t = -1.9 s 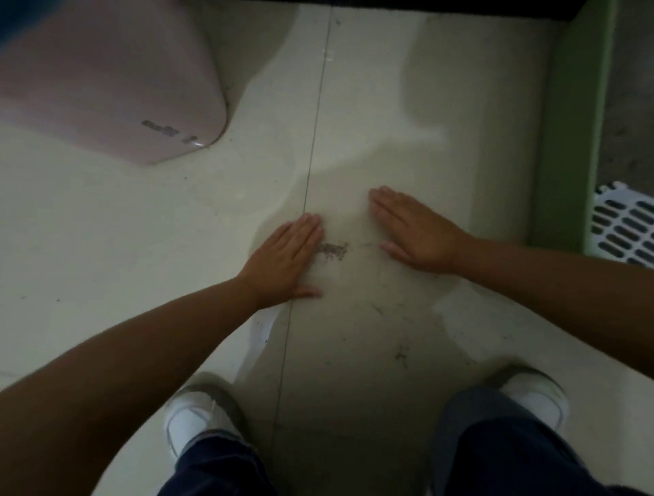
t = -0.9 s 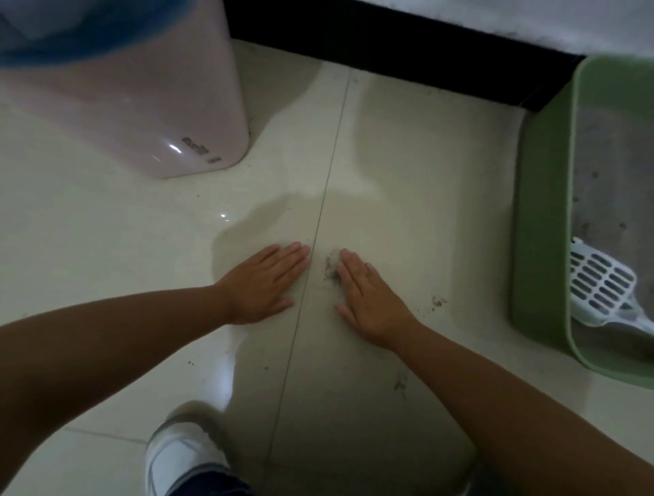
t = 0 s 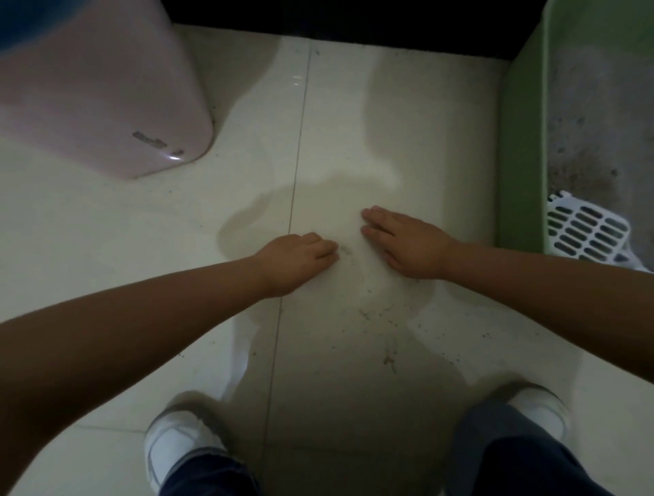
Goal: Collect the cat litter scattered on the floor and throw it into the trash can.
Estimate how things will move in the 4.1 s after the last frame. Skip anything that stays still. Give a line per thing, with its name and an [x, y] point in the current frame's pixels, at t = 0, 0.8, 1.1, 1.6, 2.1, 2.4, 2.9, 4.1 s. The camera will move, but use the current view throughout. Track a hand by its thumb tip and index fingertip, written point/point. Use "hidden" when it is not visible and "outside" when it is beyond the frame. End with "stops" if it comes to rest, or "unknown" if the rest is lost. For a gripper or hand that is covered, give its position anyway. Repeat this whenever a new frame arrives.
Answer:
grey cat litter granules: [333, 255] [327, 256] [301, 228] [243, 284] [242, 282] [234, 278] [238, 277] [244, 276]
left hand: [328, 261]/[340, 244] [283, 277]/[290, 278] [312, 236]/[315, 245] [253, 260]/[266, 274] [247, 247]/[269, 271] [231, 241]/[264, 268] [244, 250]/[257, 265] [236, 244]/[274, 270]
right hand: [385, 249]/[374, 230] [386, 249]/[380, 234] [378, 257]/[375, 243] [314, 276]/[315, 263] [335, 286]/[334, 288] [336, 289]/[326, 280] [314, 212]/[311, 210] [276, 265]/[273, 259]

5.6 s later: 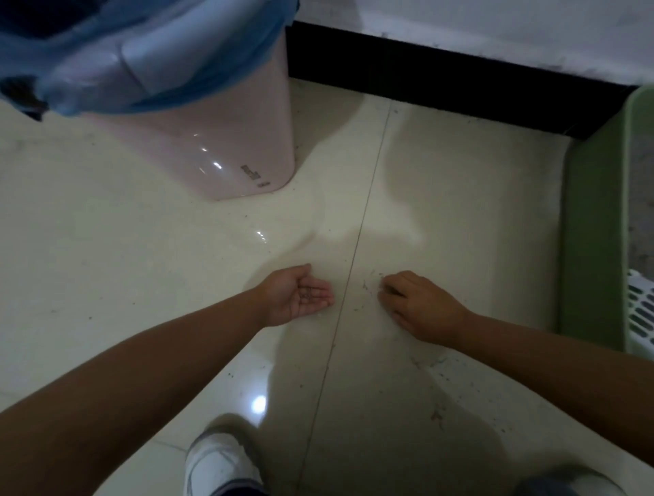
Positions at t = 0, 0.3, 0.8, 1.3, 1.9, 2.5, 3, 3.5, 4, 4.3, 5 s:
left hand: [311, 268]/[332, 293] [310, 263]/[332, 288] [310, 264]/[329, 287] [310, 264]/[329, 288] [306, 268]/[330, 289] [310, 270]/[333, 293] [307, 266]/[329, 291] stops
right hand: [393, 311]/[389, 298] [392, 295]/[378, 294] [405, 316]/[402, 310] [422, 341]/[410, 319] [351, 287]/[345, 274] [402, 326]/[404, 320] [427, 346]/[406, 323] [372, 255]/[367, 252] [404, 312]/[400, 305] [403, 300]/[405, 307] [369, 278]/[361, 277]

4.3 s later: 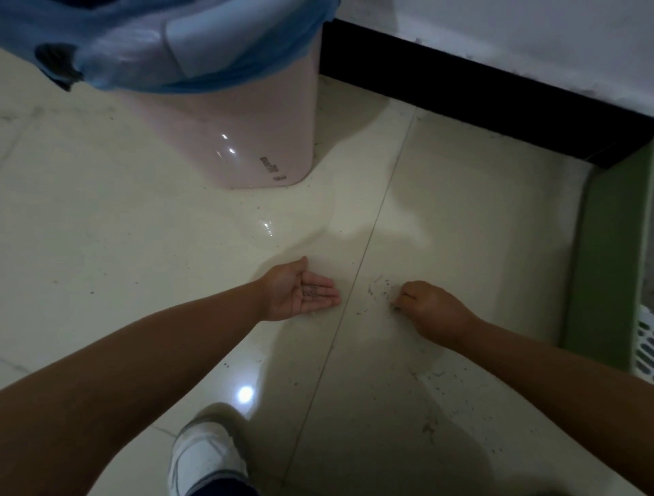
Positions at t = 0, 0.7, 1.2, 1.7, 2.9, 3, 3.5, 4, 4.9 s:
grey cat litter granules: [310, 292] [310, 291] [309, 292] [310, 292] [309, 291] [310, 291] [312, 290] [327, 322] [345, 359]
left hand: [307, 262]/[330, 297] [310, 265]/[332, 293] [315, 264]/[334, 292] [313, 262]/[334, 291] [310, 260]/[333, 291] [310, 260]/[333, 291] [305, 261]/[337, 283] [305, 297]/[350, 300] [331, 338]/[367, 338]
right hand: [407, 310]/[408, 317] [376, 284]/[368, 282] [392, 314]/[394, 312] [416, 338]/[413, 330] [390, 303]/[388, 299] [401, 316]/[407, 320] [385, 308]/[385, 310] [416, 333]/[407, 286] [413, 310]/[396, 281]

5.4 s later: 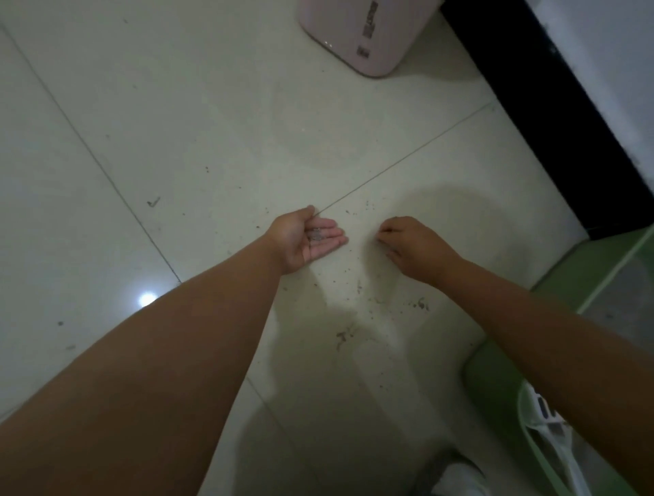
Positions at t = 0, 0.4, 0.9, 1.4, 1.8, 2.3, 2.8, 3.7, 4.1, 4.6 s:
grey cat litter granules: [316, 235] [308, 245] [305, 259] [312, 261] [311, 262] [312, 262] [302, 255] [213, 242] [255, 237] [296, 224]
left hand: [315, 211]/[342, 232] [309, 222]/[334, 244] [294, 233]/[332, 249] [304, 239]/[341, 254] [309, 240]/[342, 261] [310, 239]/[342, 258] [297, 224]/[327, 243] [197, 218]/[238, 215] [244, 210]/[285, 213] [284, 196]/[323, 211]
right hand: [387, 243]/[379, 231] [396, 263]/[387, 260] [394, 242]/[379, 233] [356, 236]/[347, 237] [373, 241]/[369, 227] [397, 253]/[394, 246] [373, 270]/[383, 259] [284, 290]/[291, 234] [326, 257]/[342, 246] [346, 245]/[357, 206]

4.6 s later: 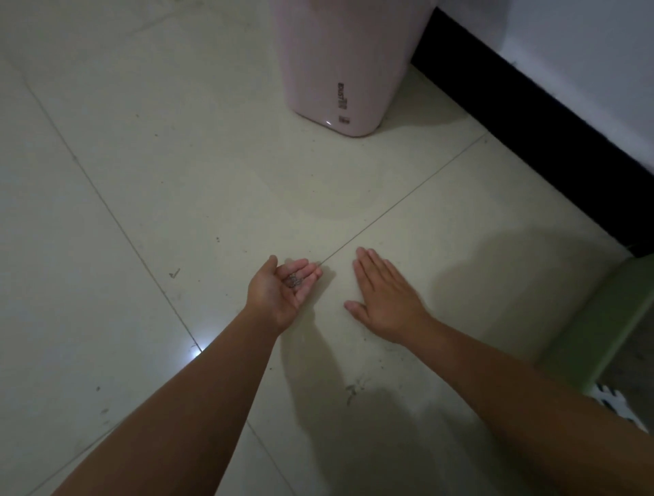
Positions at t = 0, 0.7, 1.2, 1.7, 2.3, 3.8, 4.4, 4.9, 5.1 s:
grey cat litter granules: [292, 280] [308, 290] [319, 298] [312, 303] [316, 306] stops
left hand: [281, 256]/[314, 265] [296, 263]/[329, 277] [312, 270]/[344, 290] [303, 273]/[338, 292] [311, 285]/[336, 295] [307, 284]/[338, 297] [305, 285]/[334, 297] [306, 284]/[335, 296] [307, 284]/[340, 294]
right hand: [340, 295]/[357, 254] [383, 313]/[387, 290] [396, 300]/[393, 286] [408, 296]/[403, 309] [404, 279]/[405, 269] [415, 326]/[401, 316] [406, 266]/[397, 261] [370, 296]/[381, 280] [367, 300]/[376, 298]

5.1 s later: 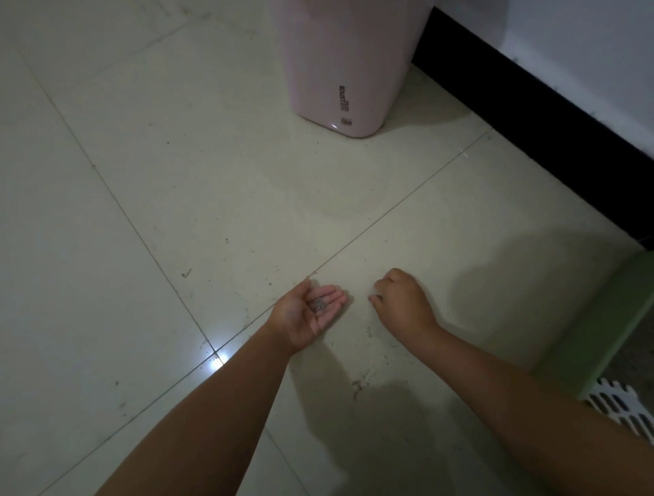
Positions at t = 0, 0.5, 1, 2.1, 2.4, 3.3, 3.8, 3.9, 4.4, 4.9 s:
left hand: [313, 282]/[344, 291] [313, 282]/[343, 294] [313, 282]/[340, 295] [316, 287]/[342, 302] [317, 287]/[343, 302] [315, 287]/[342, 301] [316, 286]/[342, 301] [318, 287]/[343, 304] [316, 297]/[338, 310] [320, 296]/[339, 311]
right hand: [371, 297]/[380, 295] [393, 297]/[392, 281] [419, 322]/[414, 310] [381, 304]/[386, 310] [412, 295]/[409, 294] [400, 290]/[396, 281] [420, 307]/[409, 307] [417, 300]/[409, 306] [414, 281]/[404, 279] [403, 295]/[398, 295]

